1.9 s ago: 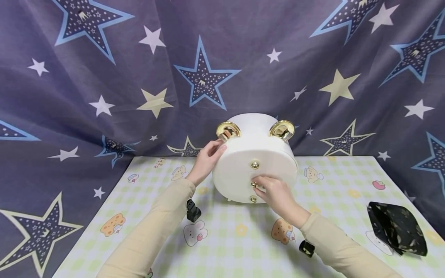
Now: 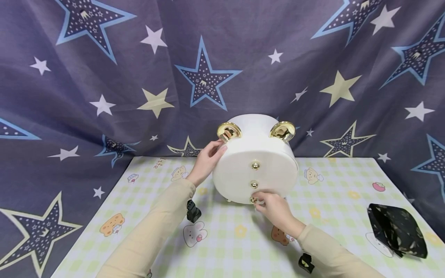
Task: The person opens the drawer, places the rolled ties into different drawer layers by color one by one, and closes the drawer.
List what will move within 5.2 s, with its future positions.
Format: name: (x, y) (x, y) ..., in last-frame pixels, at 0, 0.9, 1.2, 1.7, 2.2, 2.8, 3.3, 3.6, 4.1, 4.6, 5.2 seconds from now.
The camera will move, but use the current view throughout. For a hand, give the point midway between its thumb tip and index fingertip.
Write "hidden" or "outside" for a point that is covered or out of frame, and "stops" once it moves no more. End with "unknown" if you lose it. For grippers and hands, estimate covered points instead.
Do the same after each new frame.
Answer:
white curved bottom drawer with gold knob: (252, 198) (252, 198) (252, 198) (253, 198) (253, 198) (253, 198) (253, 199) (253, 200) (254, 204) (254, 207) (255, 210)
right hand: (247, 200) (245, 201) (245, 201) (246, 200) (244, 200) (244, 200) (245, 202) (245, 204) (245, 212) (245, 219) (245, 227)

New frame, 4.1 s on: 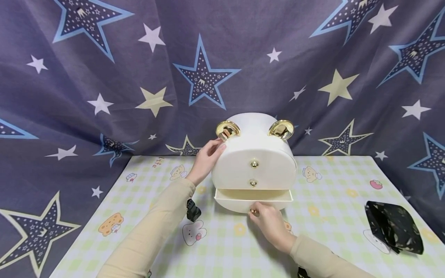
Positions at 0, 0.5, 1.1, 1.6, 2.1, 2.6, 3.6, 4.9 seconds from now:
white curved bottom drawer with gold knob: (253, 202) (253, 206) (254, 209) (255, 212) (256, 214) stops
right hand: (244, 211) (244, 218) (244, 226) (245, 232) (246, 236) (246, 241) (246, 243) (274, 240)

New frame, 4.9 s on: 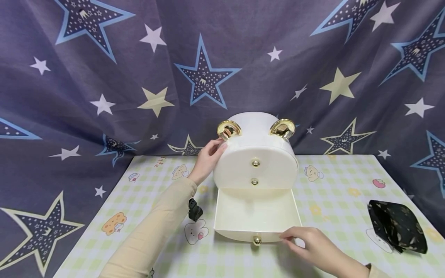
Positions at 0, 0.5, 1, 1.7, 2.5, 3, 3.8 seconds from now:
right hand: (275, 239) (294, 228) (315, 217) (340, 207) (369, 203) (383, 206) (391, 210)

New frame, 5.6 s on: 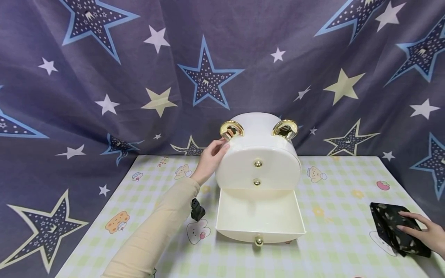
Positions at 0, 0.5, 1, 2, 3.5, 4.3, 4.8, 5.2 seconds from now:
rolled black floral tie: hidden hidden (395, 229) (370, 213) (317, 201) (279, 200) (267, 203) (263, 208)

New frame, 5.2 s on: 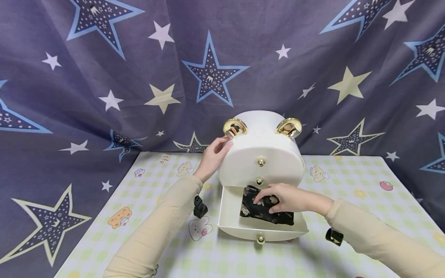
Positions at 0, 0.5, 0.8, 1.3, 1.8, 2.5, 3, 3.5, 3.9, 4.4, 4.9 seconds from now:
right hand: (256, 207) (252, 209) (251, 209) (252, 209) (253, 207) (253, 202) (256, 209) (257, 218) (259, 227) (260, 240) (257, 241)

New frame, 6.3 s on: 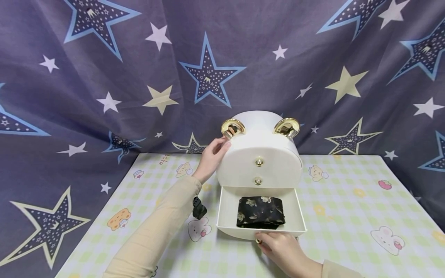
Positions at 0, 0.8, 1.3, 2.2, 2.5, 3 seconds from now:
white curved bottom drawer with gold knob: (260, 215) (260, 211) (260, 207) (259, 203) (258, 200) (258, 198)
right hand: (251, 238) (252, 228) (252, 222) (251, 212) (251, 208) (249, 203)

